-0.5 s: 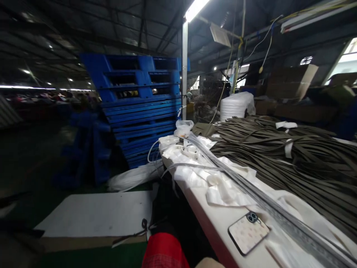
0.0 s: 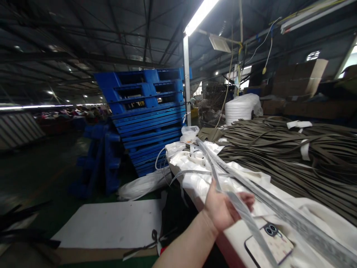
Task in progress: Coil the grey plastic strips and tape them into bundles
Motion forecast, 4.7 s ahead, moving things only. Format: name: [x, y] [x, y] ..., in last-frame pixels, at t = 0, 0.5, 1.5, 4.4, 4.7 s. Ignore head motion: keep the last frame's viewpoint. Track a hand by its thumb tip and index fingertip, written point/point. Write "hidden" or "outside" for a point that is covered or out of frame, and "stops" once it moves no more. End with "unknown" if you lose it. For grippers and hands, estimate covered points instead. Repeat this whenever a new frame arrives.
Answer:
grey plastic strip: [237, 203] [194, 260] outside outside outside
left hand: [215, 178]/[245, 194] [139, 188]/[147, 197] [197, 264]/outside outside outside

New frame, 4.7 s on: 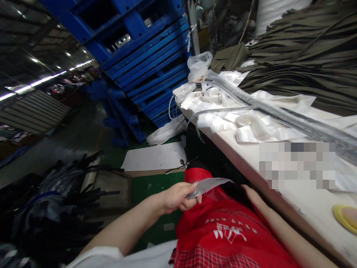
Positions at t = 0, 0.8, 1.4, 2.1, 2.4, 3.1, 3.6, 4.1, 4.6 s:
grey plastic strip: [208, 185] [234, 171] [213, 163] [230, 180] [221, 171] [227, 165] [201, 154] [219, 159] [228, 173]
left hand: [199, 182]/[200, 203] [235, 178]/[237, 190] [215, 150]/[221, 157] [233, 174]/[237, 191] [220, 165]/[219, 185] [224, 177]/[226, 188] [210, 159]/[210, 149] [214, 145]/[239, 158] [226, 162]/[232, 189]
right hand: [239, 183]/[241, 181] [244, 161]/[245, 167] [234, 193]/[228, 190] [235, 161]/[224, 163] [240, 163]/[238, 168] [240, 155]/[243, 161] [222, 196]/[218, 207] [221, 189]/[214, 191] [241, 173]/[236, 154]

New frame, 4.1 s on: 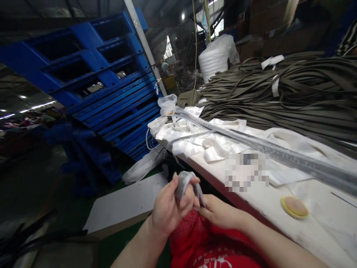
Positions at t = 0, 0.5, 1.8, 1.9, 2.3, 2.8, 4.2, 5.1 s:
grey plastic strip: [185, 185] [198, 196] [161, 165] [164, 165] [194, 191] [195, 212] hidden [241, 239]
left hand: [177, 174]/[197, 180] [193, 185]/[204, 211] [152, 157]/[169, 159] [153, 157]/[172, 159] [206, 201]/[195, 203] [195, 199]/[195, 224] unknown
right hand: [194, 214]/[189, 220] [209, 192]/[202, 175] [196, 205]/[196, 215] [195, 206]/[195, 221] [211, 204]/[209, 208] [211, 202]/[219, 209] [312, 236]/[305, 231] [276, 254]/outside

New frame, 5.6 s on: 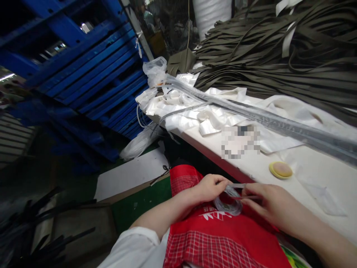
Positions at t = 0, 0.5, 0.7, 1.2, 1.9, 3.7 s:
grey plastic strip: [229, 200] [229, 201] [234, 205] [237, 207] [237, 204] [268, 199]
small piece of white tape: [237, 196] [234, 193] [235, 195] [240, 188] [239, 184] [265, 194]
left hand: [228, 182]/[234, 186] [230, 184]/[236, 187] [232, 188]/[238, 195] [241, 195]/[240, 204] [240, 191]/[235, 183] [273, 193]/[267, 189]
right hand: [242, 198]/[244, 202] [241, 199]/[245, 204] [237, 187]/[238, 192] [234, 184]/[234, 191] [238, 185]/[234, 187] outside

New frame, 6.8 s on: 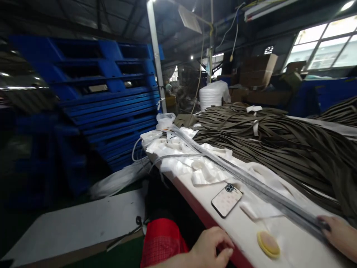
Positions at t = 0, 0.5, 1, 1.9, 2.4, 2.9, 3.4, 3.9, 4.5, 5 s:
grey plastic strip: hidden hidden [146, 198] [179, 226] [181, 234] [169, 215] [178, 220] [185, 210] [188, 212] [164, 185]
left hand: [229, 256]/[235, 251] [204, 181]/[222, 199] [18, 197]/[30, 172] [176, 241]/[178, 245] [181, 231]/[183, 243] [164, 197]/[170, 192] [174, 210]/[181, 234] [179, 211]/[181, 229] [186, 215]/[181, 221] [170, 193]/[176, 184]

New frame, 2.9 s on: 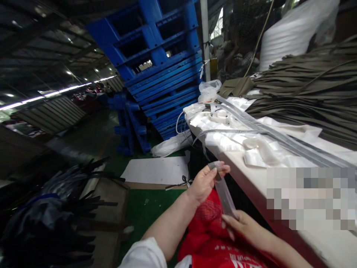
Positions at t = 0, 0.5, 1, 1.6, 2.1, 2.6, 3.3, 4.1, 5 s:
grey plastic strip: [221, 186] [234, 194] [242, 188] [247, 191] [220, 158] [236, 186] [220, 173] [239, 199] [272, 216]
left hand: [217, 169]/[223, 166] [231, 185]/[239, 209] [236, 187]/[237, 203] [248, 195]/[236, 196] [233, 168]/[233, 160] [234, 169]/[235, 198] [216, 156]/[229, 173] [251, 218]/[229, 204] [261, 190]/[267, 196]
right hand: [225, 214]/[226, 232] [241, 193]/[233, 175] [258, 188]/[257, 180] [272, 194]/[267, 197] [241, 219]/[231, 222] [246, 194]/[246, 174] [240, 194]/[236, 203] [253, 218]/[255, 224] [275, 226]/[268, 220]

